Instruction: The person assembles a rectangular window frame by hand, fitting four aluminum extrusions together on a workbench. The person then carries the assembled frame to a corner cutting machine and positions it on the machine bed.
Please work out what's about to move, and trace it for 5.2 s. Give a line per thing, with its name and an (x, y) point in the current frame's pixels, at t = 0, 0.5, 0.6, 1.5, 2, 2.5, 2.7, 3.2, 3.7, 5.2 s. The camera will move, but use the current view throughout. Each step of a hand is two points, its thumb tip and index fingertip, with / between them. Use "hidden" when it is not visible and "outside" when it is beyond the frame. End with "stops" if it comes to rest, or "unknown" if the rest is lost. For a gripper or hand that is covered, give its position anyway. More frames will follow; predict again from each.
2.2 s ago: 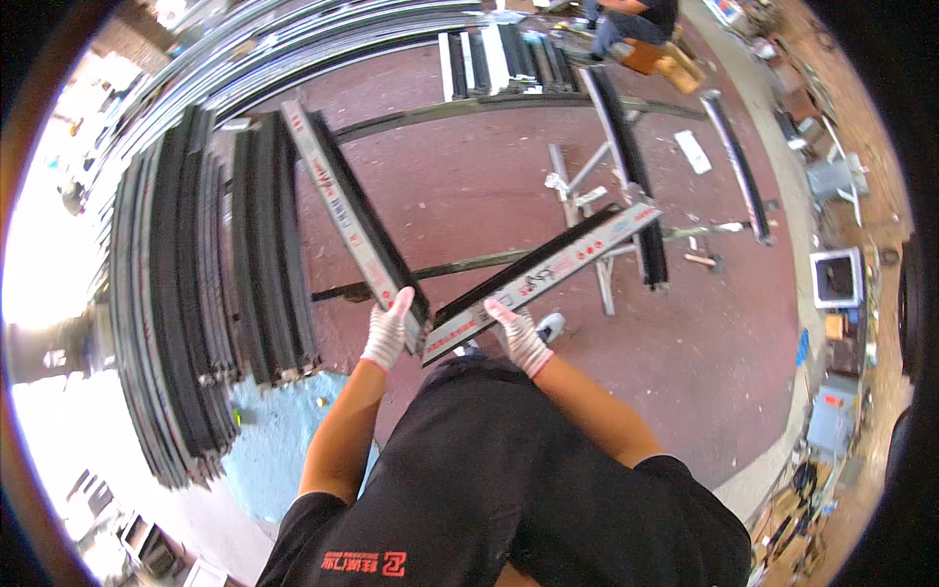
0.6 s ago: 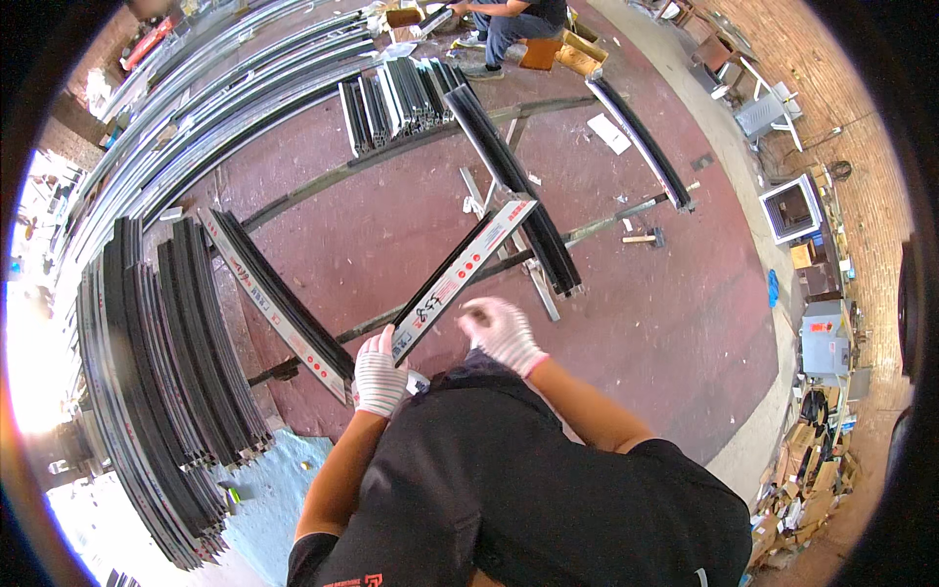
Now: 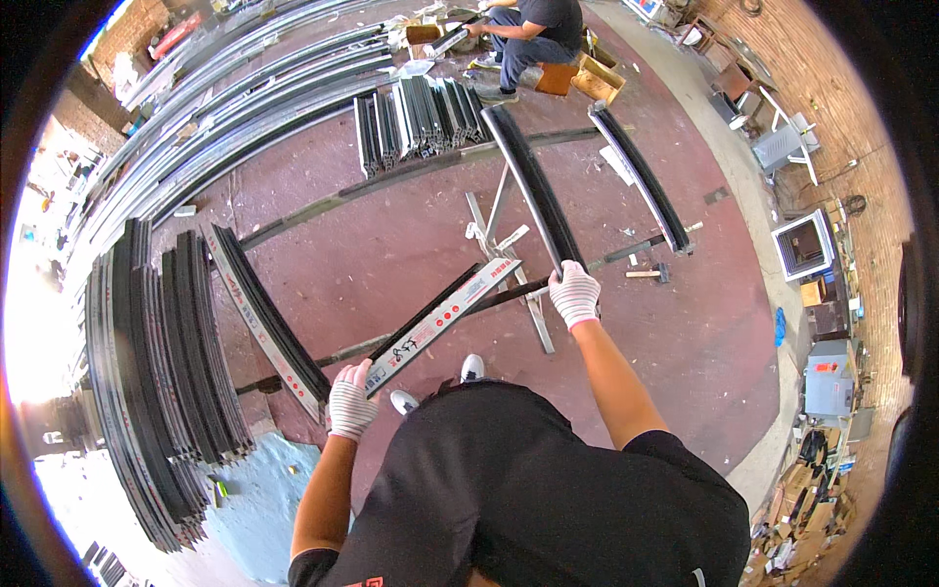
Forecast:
long aluminum extrusion with printed film: (264, 320) (264, 320) (264, 320) (277, 328) (276, 331) (275, 329) (274, 329) (274, 326) (275, 328) (287, 283)
short aluminum extrusion with printed film: (440, 317) (421, 338) (414, 341) (417, 339) (418, 337) (418, 336) (417, 335) (418, 338) (416, 333) (424, 344)
left hand: (378, 393)/(366, 360) (384, 389)/(372, 357) (388, 388)/(373, 356) (332, 410)/(328, 404) (335, 413)/(328, 396) (336, 415)/(327, 395) (323, 406)/(319, 395) (319, 401)/(319, 395) (322, 402)/(319, 397) (309, 311)/(293, 296)
right hand: (555, 272)/(565, 272) (466, 343)/(452, 313) (441, 354)/(417, 326) (434, 336)/(398, 331) (435, 341)/(396, 333) (432, 342)/(394, 331) (432, 341)/(394, 330) (433, 342)/(396, 331) (430, 341)/(396, 327) (429, 356)/(398, 330)

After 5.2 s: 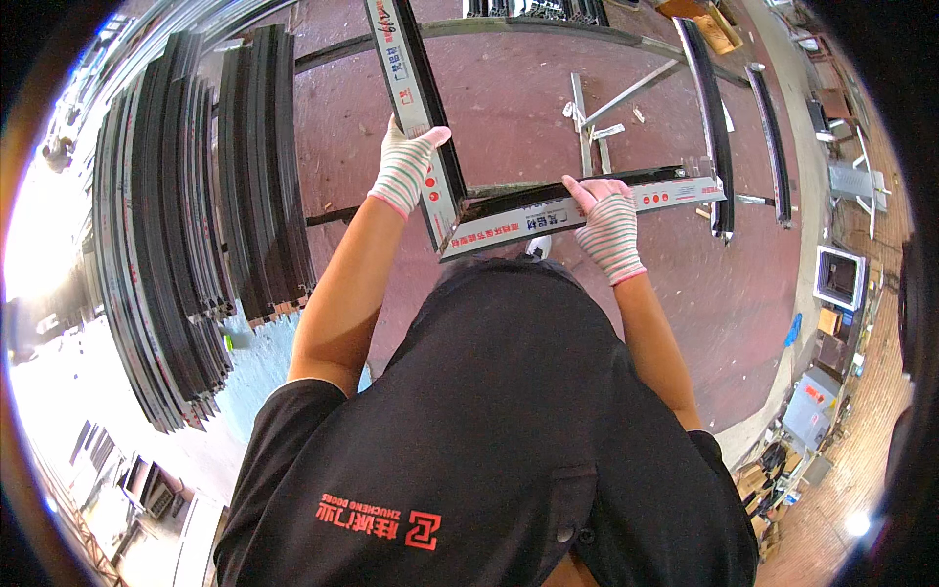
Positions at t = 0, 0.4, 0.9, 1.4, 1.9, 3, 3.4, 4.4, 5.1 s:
long aluminum extrusion with printed film: (412, 95) (418, 92) (413, 84) (402, 63) outside outside (447, 10) (439, 65) (437, 77)
short aluminum extrusion with printed film: (587, 205) (594, 212) (595, 214) (615, 205) (804, 235) (824, 236) (675, 198) (574, 224) (557, 213)
left hand: (449, 131)/(424, 110) (455, 131)/(435, 108) (446, 127)/(427, 108) (447, 108)/(425, 84) outside (613, 12)/outside (486, 80)/(466, 58) (479, 152)/(446, 106) (599, 234)/(602, 203)
right hand: (583, 219)/(565, 180) (584, 230)/(573, 188) (587, 225)/(574, 186) (607, 224)/(597, 172) (805, 280)/(809, 195) (811, 212)/(806, 131) (785, 247)/(743, 166) (646, 225)/(632, 221) (641, 245)/(616, 240)

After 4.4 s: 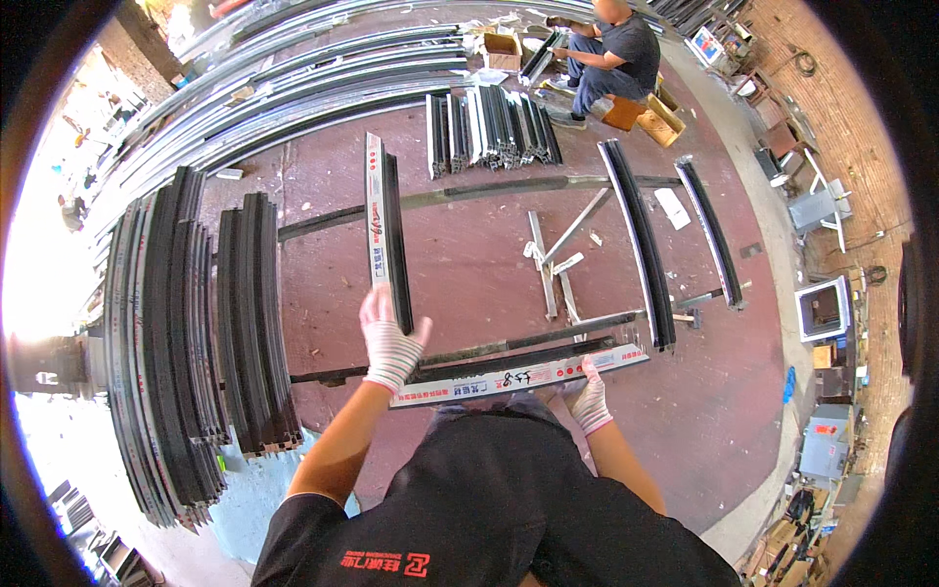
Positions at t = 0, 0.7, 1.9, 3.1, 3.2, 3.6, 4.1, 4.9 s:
long aluminum extrusion with printed film: (386, 249) (385, 261) (416, 263) (394, 290) (391, 290) stops
short aluminum extrusion with printed film: (521, 373) (500, 367) (528, 371) stops
long aluminum extrusion with printed film: (643, 242) (643, 242) (638, 229) (598, 222) stops
left hand: (425, 324)/(393, 288) (542, 379)/(541, 351) (547, 386)/(551, 354) (554, 382)/(557, 350) stops
right hand: (587, 361)/(575, 359) (581, 382)/(561, 380) (636, 270)/(645, 249) (595, 248)/(613, 219) stops

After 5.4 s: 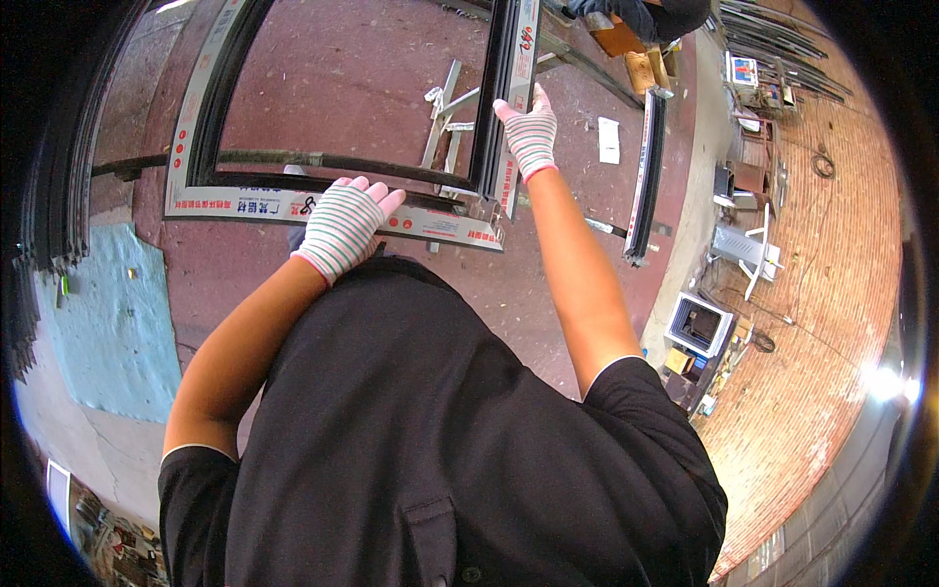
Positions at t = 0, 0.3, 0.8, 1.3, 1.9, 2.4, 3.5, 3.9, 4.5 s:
long aluminum extrusion with printed film: (208, 70) (209, 72) (213, 66) (215, 66) (217, 61) (218, 59) (224, 62) (224, 61) (250, 39)
long aluminum extrusion with printed film: (512, 70) (524, 77) (532, 85) (528, 89) (519, 88) (516, 87) (527, 96) stops
left hand: (377, 232)/(397, 193) (378, 232)/(396, 192) (374, 230)/(394, 191) (373, 227)/(393, 188) (375, 224)/(394, 189) (375, 226)/(395, 192) (374, 231)/(391, 190) (376, 230)/(392, 189) (317, 220)/(309, 219)
right hand: (495, 105)/(533, 86) (503, 112)/(538, 96) (504, 116)/(543, 102) (503, 115)/(541, 101) (497, 115)/(532, 98) (497, 116)/(529, 97) (500, 135)/(524, 117) (501, 138)/(525, 124) (514, 111)/(516, 114)

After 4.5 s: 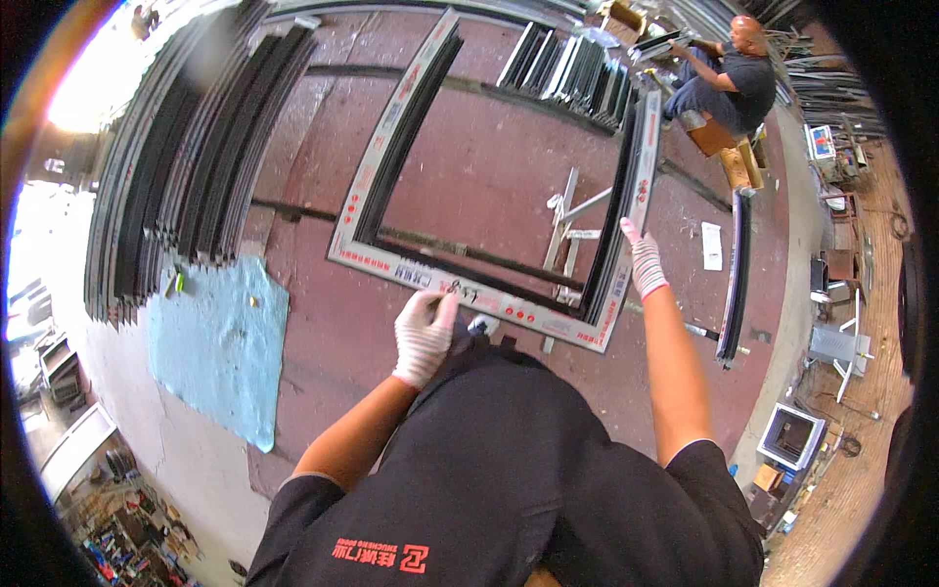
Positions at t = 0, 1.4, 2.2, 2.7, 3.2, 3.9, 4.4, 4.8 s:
long aluminum extrusion with printed film: (396, 129) hidden (736, 241) (687, 258) (682, 267) (673, 278) (666, 288) (665, 281)
short aluminum extrusion with printed film: (467, 289) (511, 82) (570, 98) (599, 92) (593, 97) (597, 97) stops
long aluminum extrusion with printed film: (631, 213) (746, 339) (465, 283) (465, 218) (461, 211) (448, 177) (441, 169) (434, 167)
left hand: (455, 300)/(448, 298) (523, 151)/(516, 127) (519, 120)/(536, 107) (550, 107)/(564, 89) (545, 137)/(561, 91) (447, 244)/(443, 180) (440, 216)/(436, 166) (451, 207)/(445, 163)
right hand: (621, 223)/(624, 224) (648, 282)/(684, 294) (487, 413)/(482, 400) (424, 391)/(426, 390) (426, 418)/(443, 424) (474, 475)/(486, 474) (471, 445)/(482, 445) (594, 446)/(608, 447)

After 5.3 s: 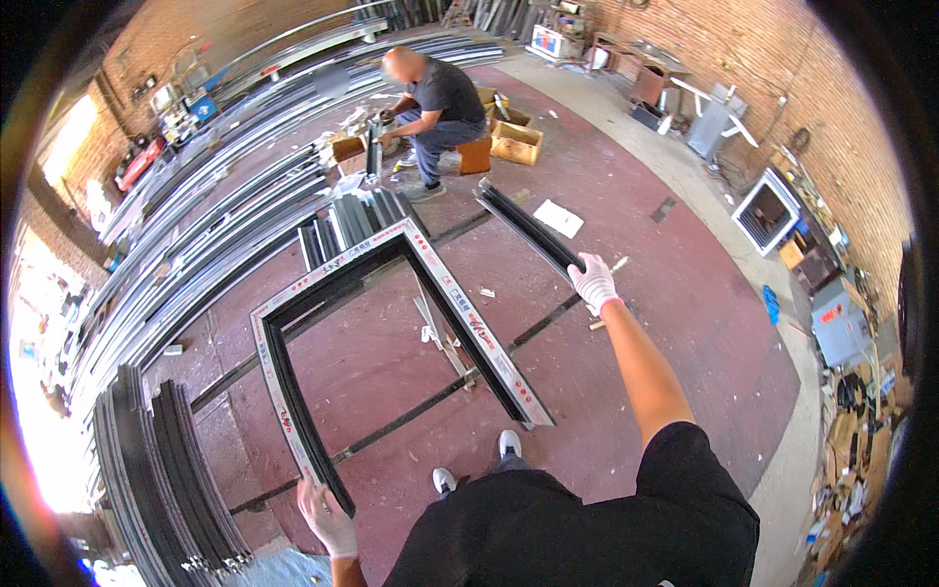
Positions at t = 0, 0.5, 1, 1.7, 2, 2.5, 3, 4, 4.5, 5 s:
short aluminum extrusion with printed film: (540, 242) (535, 247) (525, 259) (521, 256) (487, 303) (433, 447) (425, 514) (458, 508) (454, 505) (458, 497)
left hand: (329, 493)/(325, 489) (427, 550)/(427, 549) (419, 517)/(425, 518) (435, 499)/(435, 492) (454, 469)/(443, 444) (360, 503)/(377, 482) (376, 538)/(391, 525) (390, 535)/(398, 530) (390, 535)/(400, 533) (366, 552)/(333, 538)
right hand: (571, 269)/(582, 256) (544, 253)/(557, 247) (526, 262)/(532, 260) (526, 256)/(522, 257) (486, 323)/(482, 317) (418, 480)/(418, 464) (497, 468)/(483, 462) (509, 479)/(500, 470) (504, 475)/(492, 466) (502, 468)/(497, 463)

